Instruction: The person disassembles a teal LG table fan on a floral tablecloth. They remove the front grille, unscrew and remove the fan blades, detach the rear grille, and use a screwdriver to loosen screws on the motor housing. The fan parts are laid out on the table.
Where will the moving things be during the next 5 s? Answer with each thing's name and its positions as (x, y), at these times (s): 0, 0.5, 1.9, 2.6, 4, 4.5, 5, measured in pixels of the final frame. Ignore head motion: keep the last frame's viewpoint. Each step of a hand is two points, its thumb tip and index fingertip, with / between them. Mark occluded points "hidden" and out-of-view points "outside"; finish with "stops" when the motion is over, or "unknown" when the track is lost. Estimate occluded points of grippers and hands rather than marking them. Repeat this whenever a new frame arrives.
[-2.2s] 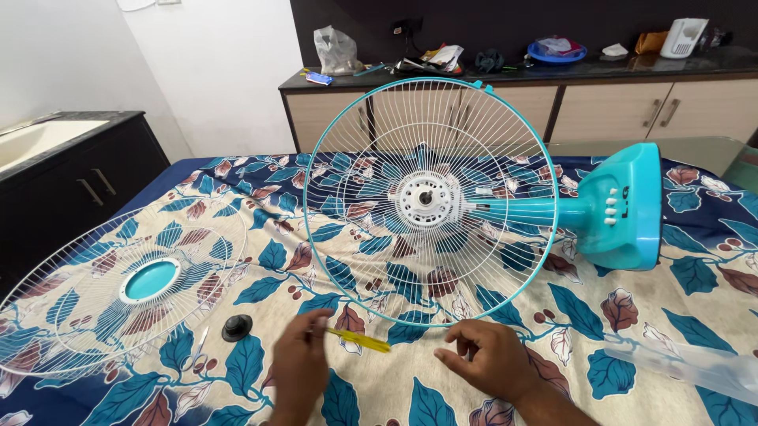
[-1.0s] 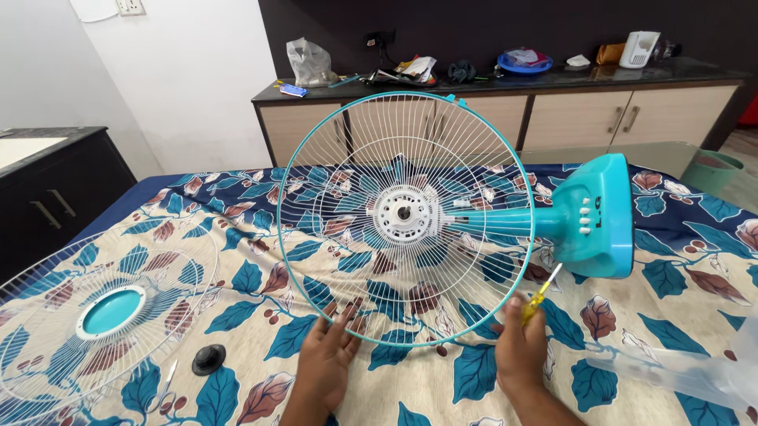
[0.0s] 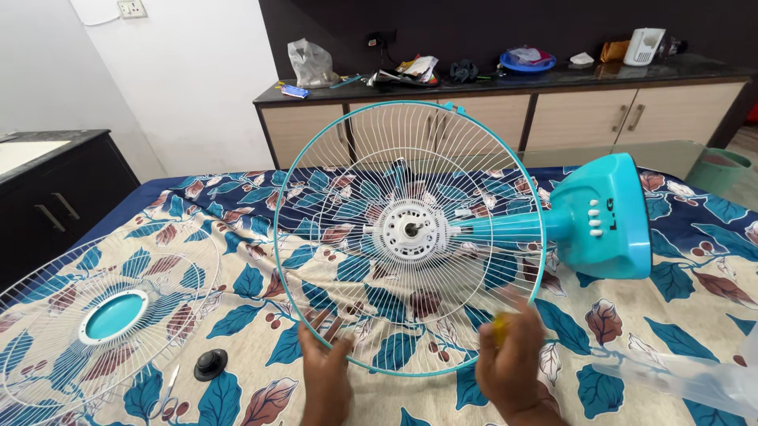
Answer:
yellow screwdriver: (501, 328) (431, 379) (296, 353) stops
left hand: (343, 336)/(312, 313) (411, 388)/(409, 379) (355, 344)/(336, 308) (351, 349)/(336, 305) stops
right hand: (484, 327)/(500, 314) (429, 380)/(440, 335) (427, 359)/(435, 329) (396, 244)/(426, 214) (398, 245)/(408, 217) (413, 249)/(407, 216) (397, 245)/(415, 215)

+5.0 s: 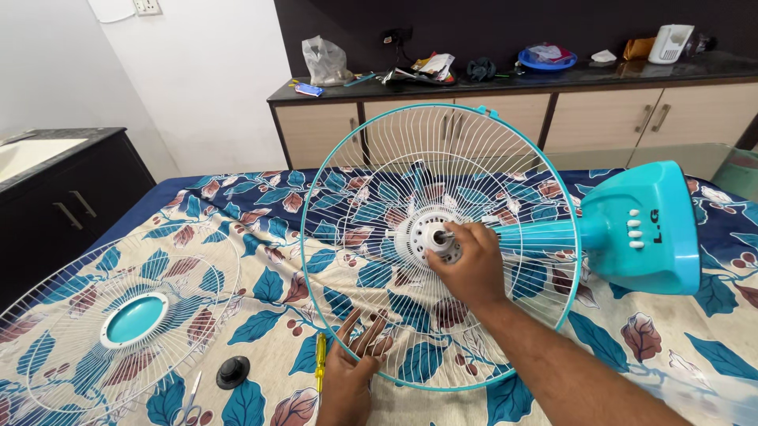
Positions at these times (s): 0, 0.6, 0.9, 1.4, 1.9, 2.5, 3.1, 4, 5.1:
right hand: (426, 255)/(446, 224) (433, 260)/(436, 223) (439, 263)/(430, 229) (450, 254)/(427, 225) (425, 259)/(458, 236) (426, 256)/(454, 236) (440, 258)/(465, 238) (462, 250)/(476, 232) (456, 249)/(467, 245)

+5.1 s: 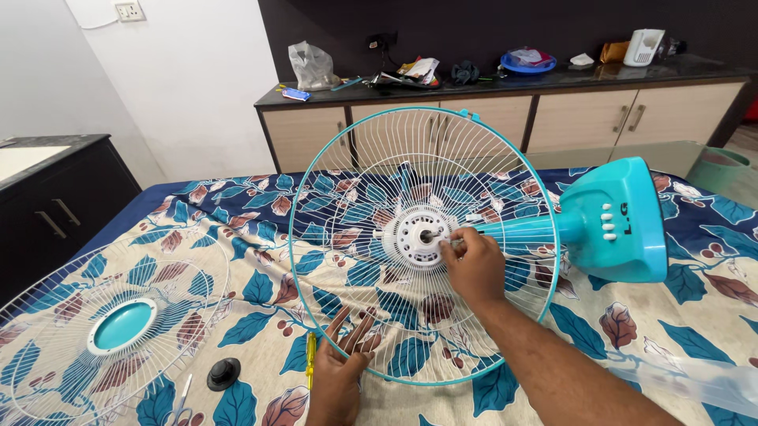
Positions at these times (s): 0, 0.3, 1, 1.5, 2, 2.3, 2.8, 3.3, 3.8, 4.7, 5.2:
left hand: (366, 357)/(349, 312) (367, 357)/(348, 313) (365, 359)/(348, 313) (363, 357)/(346, 312) (362, 357)/(348, 312) (365, 359)/(348, 313) (367, 358)/(350, 313) (364, 359)/(348, 314) (363, 360)/(343, 315) (435, 299)/(417, 222) (442, 291)/(407, 230)
right hand: (442, 246)/(452, 242) (441, 242)/(452, 243) (441, 247)/(428, 222) (427, 248)/(420, 222) (413, 257)/(433, 228) (437, 248)/(441, 214) (415, 252)/(433, 229) (445, 249)/(452, 238) (496, 278)/(526, 247) (527, 305)/(545, 296) (531, 304)/(549, 297)

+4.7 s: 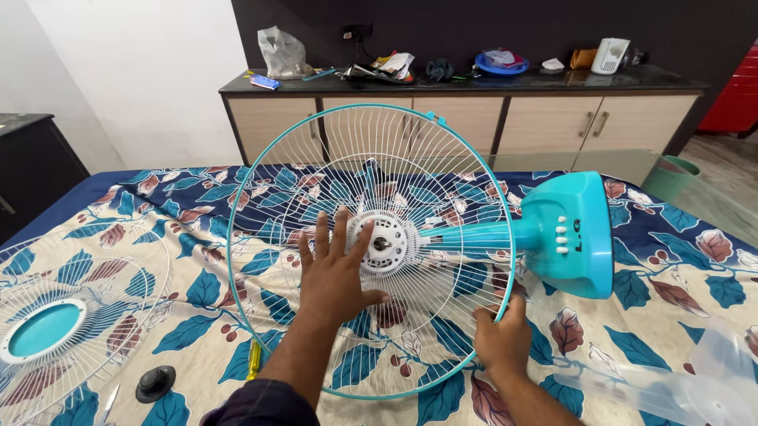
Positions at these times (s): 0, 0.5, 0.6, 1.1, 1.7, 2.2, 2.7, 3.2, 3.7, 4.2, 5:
white plastic lock nut: (380, 244) (380, 244) (380, 244) (380, 244) (380, 244) (380, 244) (380, 244) (380, 244) (380, 244) (383, 250) (387, 266)
left hand: (385, 304)/(370, 224) (392, 296)/(359, 232) (389, 294)/(367, 242) (387, 281)/(365, 239) (384, 282)/(375, 266) (384, 277)/(365, 244) (412, 321)/(404, 296) (300, 344)/(275, 325) (311, 348)/(302, 320) stops
right hand: (479, 309)/(497, 300) (482, 309)/(500, 301) (482, 308)/(501, 301) (475, 305)/(500, 295) (473, 306)/(498, 294) (475, 306)/(500, 294) (473, 305)/(498, 294) (476, 307)/(518, 290) (379, 296)/(407, 255) (394, 258)/(390, 228) (370, 284)/(377, 251)

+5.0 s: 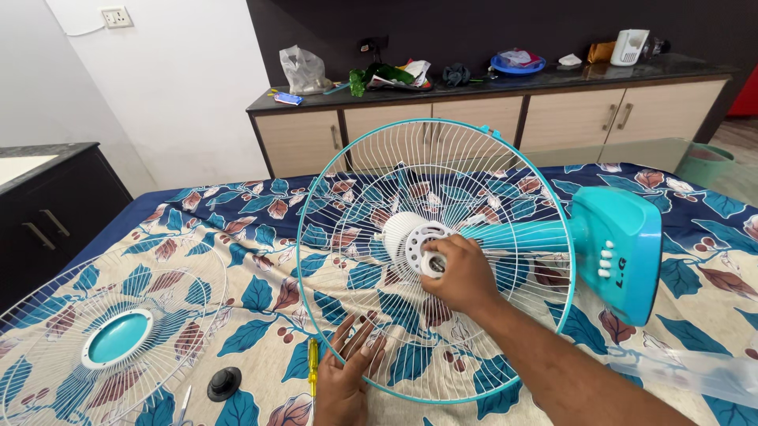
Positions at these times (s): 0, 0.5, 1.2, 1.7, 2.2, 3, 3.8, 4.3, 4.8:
teal fan body with white motor: (571, 235) (571, 235) (572, 238) (568, 238) (571, 228) (570, 241) (555, 247) stops
teal-rimmed rear fan grille: (432, 252) (432, 253) (434, 255) (432, 255) (436, 255) (414, 242) (136, 314) (48, 352) (282, 230)
white plastic lock nut: (434, 264) (462, 272) hidden hidden hidden hidden (422, 380) (357, 392) (377, 387)
left hand: (367, 347)/(354, 319) (364, 347)/(352, 319) (363, 353)/(352, 321) (363, 362)/(353, 320) (360, 361)/(351, 323) (316, 356)/(331, 328) (119, 419)/(135, 414) (68, 421)/outside (258, 282)/(265, 291)
right hand: (421, 280)/(426, 248) (446, 276)/(442, 259) (608, 302)/(637, 291) (604, 294)/(621, 303) (608, 274)/(635, 281) (613, 327)/(647, 297) (407, 405)/(410, 358) (341, 420)/(344, 375) (367, 412)/(365, 363)

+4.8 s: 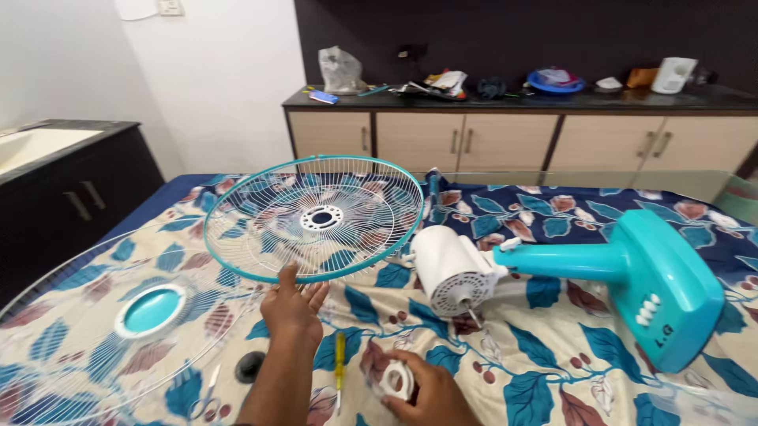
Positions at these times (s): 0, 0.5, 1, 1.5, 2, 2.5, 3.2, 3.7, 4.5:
teal-rimmed rear fan grille: (319, 218) (351, 209) (348, 215) stops
white front grille with teal center: (150, 310) (150, 310) (150, 310) (150, 310) (150, 310) (147, 317) (240, 391) outside outside
yellow screwdriver: (339, 364) (339, 364) (339, 364) (339, 364) (339, 364) (335, 367) (479, 295) (517, 347) outside
white plastic lock nut: (397, 380) (400, 378) (394, 366) (353, 290) stops
left hand: (292, 265)/(296, 275) (329, 244)/(332, 262) (374, 336)/(375, 320) (321, 298)/(312, 289) (122, 397)/(139, 405) (84, 420)/(97, 424) outside outside outside
right hand: (388, 401)/(388, 354) (394, 378)/(396, 348) (387, 390)/(401, 328) (385, 396)/(393, 372) (375, 411)/(377, 381) (341, 408)/(348, 396) (496, 319)/(482, 332) (495, 395)/(494, 340) outside

